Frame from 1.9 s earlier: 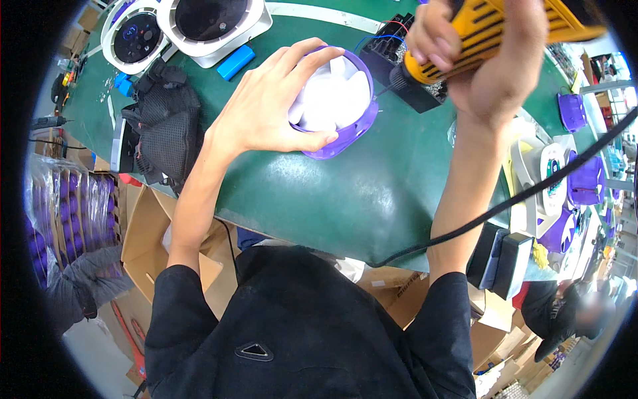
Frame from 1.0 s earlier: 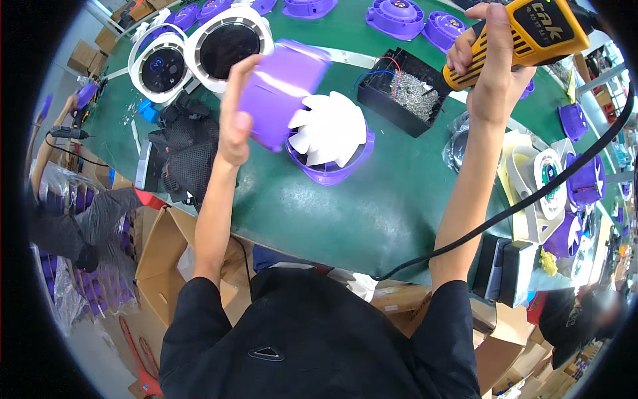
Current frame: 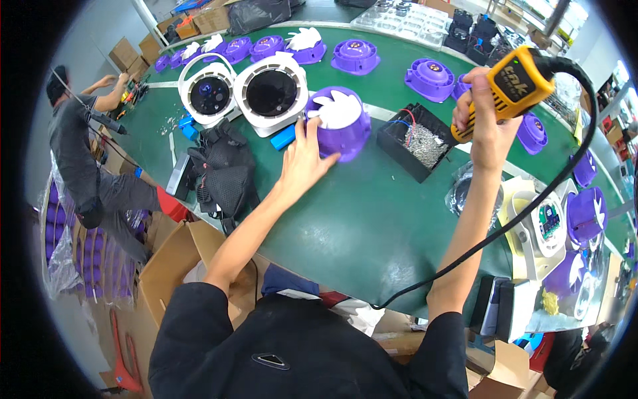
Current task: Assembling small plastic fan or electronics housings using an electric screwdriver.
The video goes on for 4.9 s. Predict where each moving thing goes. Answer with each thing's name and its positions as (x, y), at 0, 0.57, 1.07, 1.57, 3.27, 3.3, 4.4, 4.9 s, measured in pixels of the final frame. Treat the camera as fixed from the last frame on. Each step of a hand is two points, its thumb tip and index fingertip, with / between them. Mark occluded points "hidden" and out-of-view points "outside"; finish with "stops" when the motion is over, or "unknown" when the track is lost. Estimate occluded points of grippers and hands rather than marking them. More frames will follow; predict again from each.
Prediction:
yellow electric screwdriver: (503, 92) (512, 94) (495, 139) (373, 120) (308, 262) (332, 262) (378, 149) (374, 122)
purple fan housing shell: (337, 124) (476, 122) stops
purple base with white fan blades: (337, 112) (487, 106) stops
purple fan housing with circuit board: hidden hidden hidden outside outside outside outside (418, 250)
left hand: (336, 156)/(317, 117) (372, 131)/(375, 126) (371, 122)/(374, 118) (359, 100)/(373, 42) (292, 298)/(366, 270) (301, 302)/(379, 272) (366, 221)/(427, 142) (379, 173)/(406, 94)
right hand: (473, 71)/(465, 76) (482, 75)/(474, 81) (491, 211)/(450, 135) (374, 205)/(408, 150) outside outside unknown

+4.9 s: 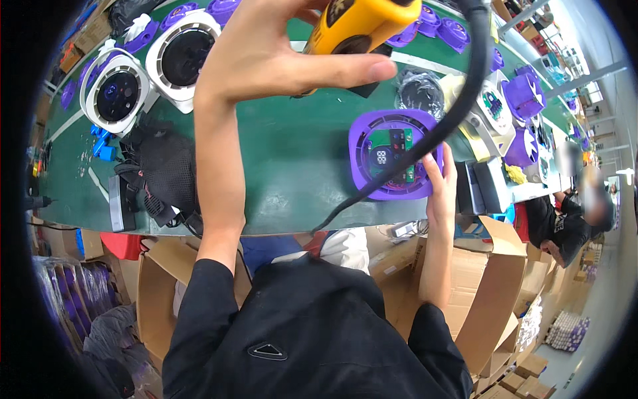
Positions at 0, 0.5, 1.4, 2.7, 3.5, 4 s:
yellow electric screwdriver: (359, 25) (372, 17) (307, 8) (463, 27) (382, 47) (375, 56)
purple fan housing with circuit board: (395, 155) (380, 139) (337, 136) (310, 120) (317, 117) (318, 116)
left hand: (383, 70)/outside (432, 106)/(471, 8) (350, 8)/outside (322, 138)/(306, 82) (329, 118)/(326, 81) (319, 144)/(327, 82)
right hand: (420, 154)/(429, 134) (396, 149)/(417, 118) (303, 137)/(316, 77) outside/(422, 4) outside/(370, 6) outside/(362, 3)

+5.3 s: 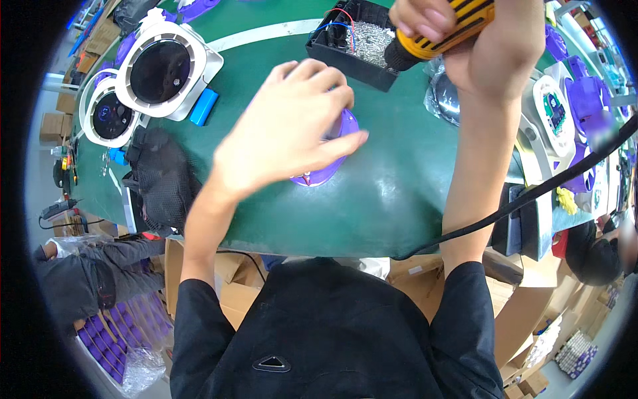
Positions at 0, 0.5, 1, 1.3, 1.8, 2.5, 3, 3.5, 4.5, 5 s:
yellow electric screwdriver: (449, 25) (530, 8) outside outside hidden outside outside outside outside (519, 5)
purple fan housing with circuit board: (317, 140) (287, 136) (287, 136) (287, 136) (287, 136) (287, 136) (317, 118) (314, 103) stops
left hand: (348, 149)/(351, 102) (345, 115)/(344, 109) (304, 102)/(303, 92) (305, 91)/(305, 84) (278, 102)/(275, 93) (319, 128)/(302, 89) (318, 140)/(339, 58) (325, 118)/(321, 54) (322, 120)/(323, 46) (317, 123)/(325, 50)

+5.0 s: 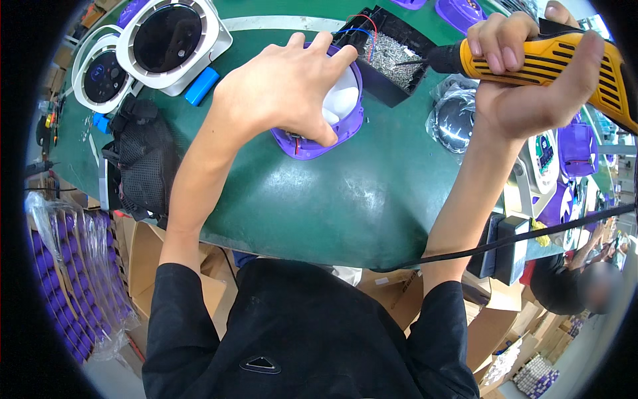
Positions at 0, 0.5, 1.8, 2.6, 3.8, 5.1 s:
yellow electric screwdriver: (548, 62) (518, 46) (520, 50) (587, 90) (411, 123) (354, 125)
purple fan housing with circuit board: (319, 106) (296, 103) (296, 89) (296, 89) (275, 150) (277, 155)
left hand: (319, 125)/(342, 53) (284, 118)/(327, 47) (334, 113)/(365, 57) (383, 74)/(380, 72) (288, 156)/(278, 82) (288, 164)/(278, 89)
right hand: (589, 50)/(566, 21) outside (556, 25)/(545, 36) (611, 114)/(599, 101) (576, 9)/(409, 2) outside/(341, 2)

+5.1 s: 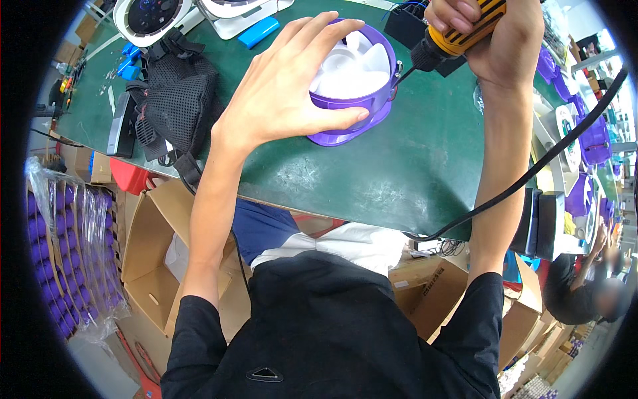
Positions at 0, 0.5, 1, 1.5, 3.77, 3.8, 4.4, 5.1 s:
yellow electric screwdriver: (467, 25) (457, 25) (484, 21) (469, 21) (547, 39) (542, 36) (484, 19) (463, 30)
purple fan housing with circuit board: (351, 84) (352, 82) (349, 82) hidden (343, 75) (343, 74) (339, 89) (348, 93)

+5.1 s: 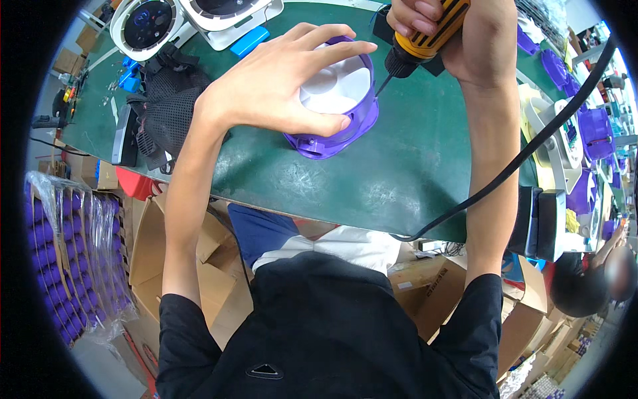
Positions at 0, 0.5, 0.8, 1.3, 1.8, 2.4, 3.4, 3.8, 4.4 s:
yellow electric screwdriver: (434, 28) (415, 33) (426, 29) (474, 15) (516, 8) (457, 17) (407, 31) (418, 23) (495, 8)
purple fan housing with circuit board: (333, 100) (331, 100) (331, 99) (332, 99) (334, 99) (322, 92) (327, 86) (325, 86) (334, 98)
left hand: (334, 118)/(367, 48) (336, 119)/(363, 46) (337, 118)/(365, 48) (331, 121)/(364, 48) (331, 122)/(364, 50) (333, 95)/(336, 27) (335, 103)/(333, 34) (334, 110)/(333, 34) (353, 97)/(371, 51)

